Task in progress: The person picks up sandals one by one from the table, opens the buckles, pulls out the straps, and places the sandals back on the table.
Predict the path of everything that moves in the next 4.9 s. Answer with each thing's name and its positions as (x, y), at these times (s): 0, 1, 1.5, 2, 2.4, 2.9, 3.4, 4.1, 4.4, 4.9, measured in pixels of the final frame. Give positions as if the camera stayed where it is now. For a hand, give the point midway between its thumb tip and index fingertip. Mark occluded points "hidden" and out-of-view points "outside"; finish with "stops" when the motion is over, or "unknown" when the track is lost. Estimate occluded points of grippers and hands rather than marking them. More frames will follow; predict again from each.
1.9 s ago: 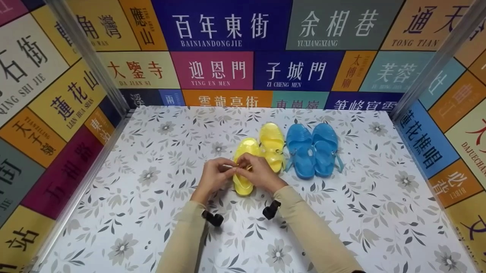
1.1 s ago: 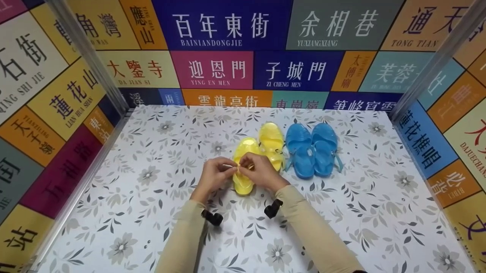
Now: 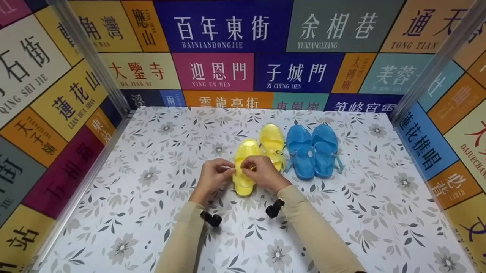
yellow plastic sandal: (245, 167) (245, 166) (245, 167) (246, 167) (246, 167) (246, 167) (246, 167) (245, 163) (244, 156) (243, 151)
left hand: (239, 165) (241, 162) (239, 168) (243, 177) (244, 179) (245, 180) (244, 181) (244, 176) (243, 169) (242, 163)
right hand: (246, 167) (245, 164) (255, 168) (262, 176) (259, 186) (253, 190) (252, 189) (251, 184) (252, 178) (249, 170)

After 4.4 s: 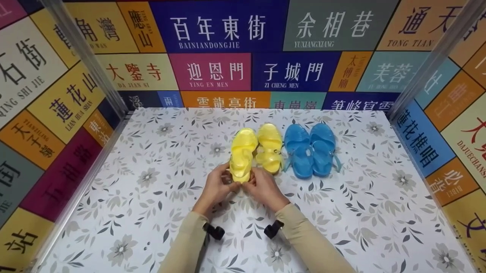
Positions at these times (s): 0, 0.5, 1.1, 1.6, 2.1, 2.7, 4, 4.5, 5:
left hand: (242, 169) (240, 162) (241, 160) (235, 173) (239, 181) (261, 180) (271, 161) (271, 165) (270, 172)
right hand: (251, 178) (247, 169) (247, 169) (253, 170) (264, 172) (279, 170) (280, 169) (279, 171) (278, 177)

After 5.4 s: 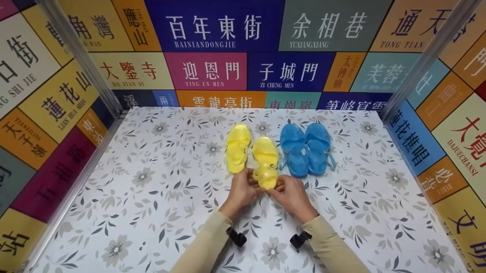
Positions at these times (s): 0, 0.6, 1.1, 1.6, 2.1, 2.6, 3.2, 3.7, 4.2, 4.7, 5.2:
left hand: (267, 178) (266, 186) (261, 188) (262, 166) (278, 176) stops
right hand: (275, 183) (277, 191) (279, 193) (286, 180) (285, 182) (285, 181) stops

